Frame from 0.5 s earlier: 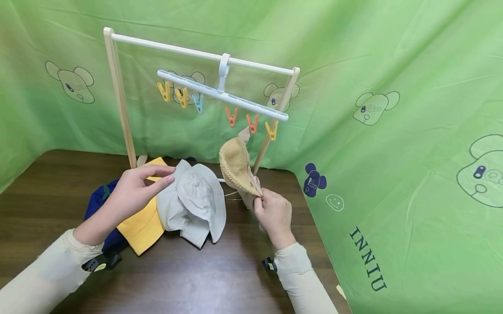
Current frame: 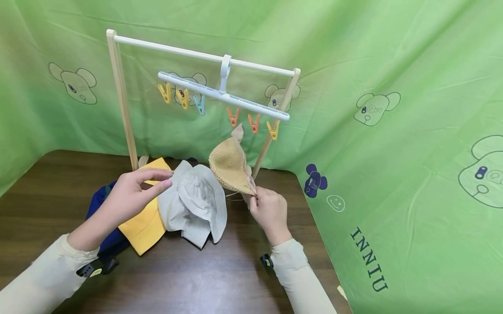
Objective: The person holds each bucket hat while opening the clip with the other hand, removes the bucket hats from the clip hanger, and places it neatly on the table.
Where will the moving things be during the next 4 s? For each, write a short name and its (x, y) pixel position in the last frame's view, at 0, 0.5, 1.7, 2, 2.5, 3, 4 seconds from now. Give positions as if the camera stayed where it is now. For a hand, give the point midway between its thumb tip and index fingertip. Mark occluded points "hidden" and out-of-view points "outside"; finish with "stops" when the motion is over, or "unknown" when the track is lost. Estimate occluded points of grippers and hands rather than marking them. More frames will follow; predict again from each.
beige straw-brim bucket hat: (232, 166) (223, 170) (219, 182) (217, 184) (215, 181) (224, 180) (221, 190)
left hand: (186, 179) (181, 183) (172, 189) (171, 190) (170, 190) (170, 191) (166, 197)
right hand: (272, 200) (267, 196) (265, 204) (261, 208) (261, 204) (272, 194) (254, 220)

